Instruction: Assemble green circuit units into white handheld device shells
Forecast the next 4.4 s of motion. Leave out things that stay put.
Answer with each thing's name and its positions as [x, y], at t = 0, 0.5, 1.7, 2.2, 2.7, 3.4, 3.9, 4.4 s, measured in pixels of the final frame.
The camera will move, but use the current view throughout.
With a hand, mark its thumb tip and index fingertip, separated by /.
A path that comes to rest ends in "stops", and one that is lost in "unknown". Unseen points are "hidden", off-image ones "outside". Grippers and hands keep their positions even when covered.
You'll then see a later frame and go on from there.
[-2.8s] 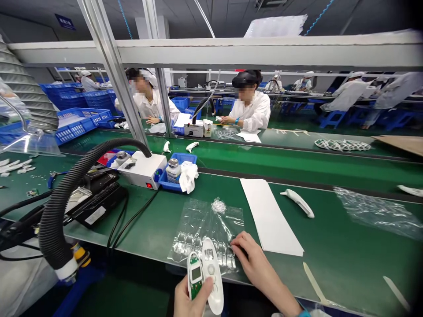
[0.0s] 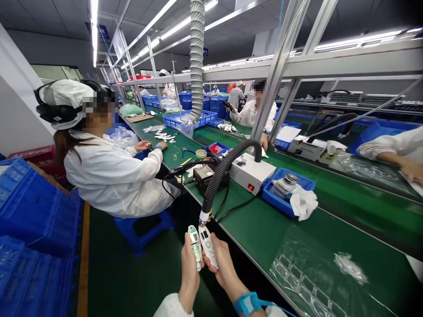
white device shell with green circuit board: [195, 247] [196, 245] [280, 282] outside outside outside outside outside
white front cover with buttons: [208, 247] [210, 251] [291, 298] outside outside outside outside outside
left hand: [188, 232]/[199, 245] [192, 231]/[203, 245] [302, 293]/[285, 273] outside outside outside outside outside
right hand: [208, 229]/[204, 248] [214, 235]/[204, 247] [299, 313]/[280, 279] outside outside outside outside outside

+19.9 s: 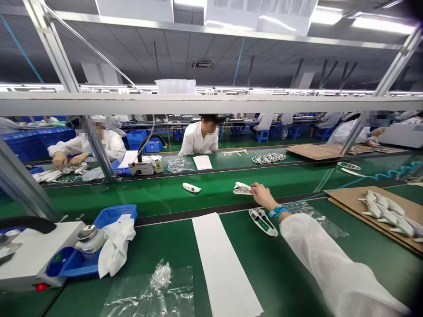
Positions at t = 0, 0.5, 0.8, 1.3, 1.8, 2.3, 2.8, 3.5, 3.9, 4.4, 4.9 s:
white device shell with green circuit board: [243, 191] [235, 192] [205, 210] outside outside outside outside outside outside outside outside
white front cover with buttons: [243, 186] [237, 186] [205, 206] outside outside outside outside outside outside outside outside
right hand: [249, 192]/[249, 191] [239, 193]/[240, 190] [223, 218]/[213, 214] outside outside outside [157, 274]/[164, 284] outside outside outside outside

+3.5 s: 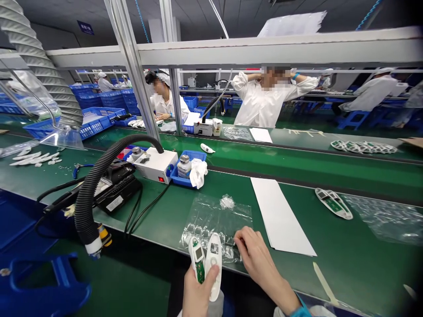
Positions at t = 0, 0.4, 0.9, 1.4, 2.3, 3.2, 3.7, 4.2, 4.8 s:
white device shell with green circuit board: [198, 261] [206, 261] [205, 262] [203, 265] hidden [94, 286] [120, 299] [131, 297] [170, 264]
white front cover with buttons: [213, 265] [221, 267] [220, 267] [218, 266] [133, 276] [114, 276] [140, 290] [155, 287] [177, 268]
small clear display lens: [233, 243] [221, 242] [221, 242] [220, 244] [129, 264] [110, 267] [137, 271] [151, 267] hidden
right hand: [237, 237]/[237, 245] [227, 241]/[229, 252] [225, 242]/[227, 252] [219, 247]/[227, 251] [127, 263]/[127, 282] [113, 258]/[113, 275] [145, 274]/[132, 296] [159, 276]/[145, 291] [178, 289]/[170, 267]

